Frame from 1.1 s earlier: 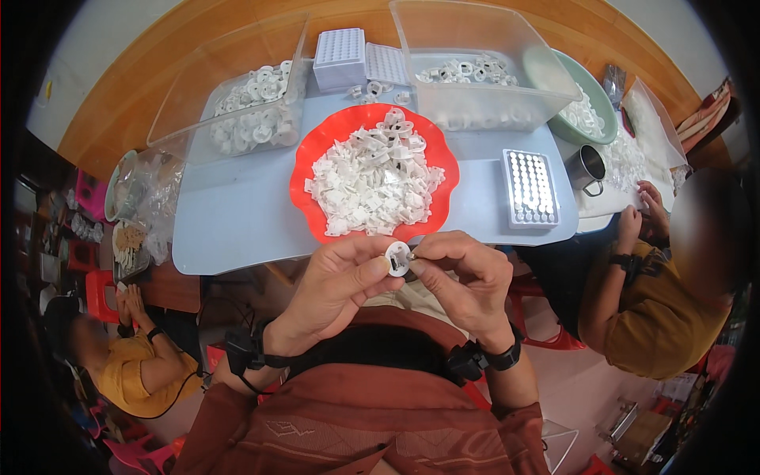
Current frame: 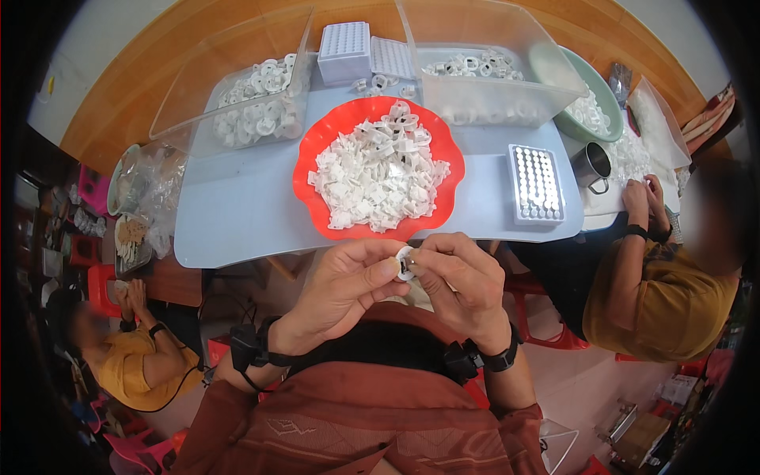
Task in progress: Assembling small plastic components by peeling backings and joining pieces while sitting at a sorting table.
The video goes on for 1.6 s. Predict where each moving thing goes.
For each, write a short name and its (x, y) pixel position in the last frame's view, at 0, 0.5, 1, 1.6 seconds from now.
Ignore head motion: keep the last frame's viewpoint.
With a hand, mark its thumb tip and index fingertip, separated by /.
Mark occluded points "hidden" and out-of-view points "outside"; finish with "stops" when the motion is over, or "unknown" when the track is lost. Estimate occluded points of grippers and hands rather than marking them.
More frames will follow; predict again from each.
right hand: (417, 268)/(416, 253) (427, 272)/(424, 260) (429, 274)/(424, 268) (425, 276)/(426, 270)

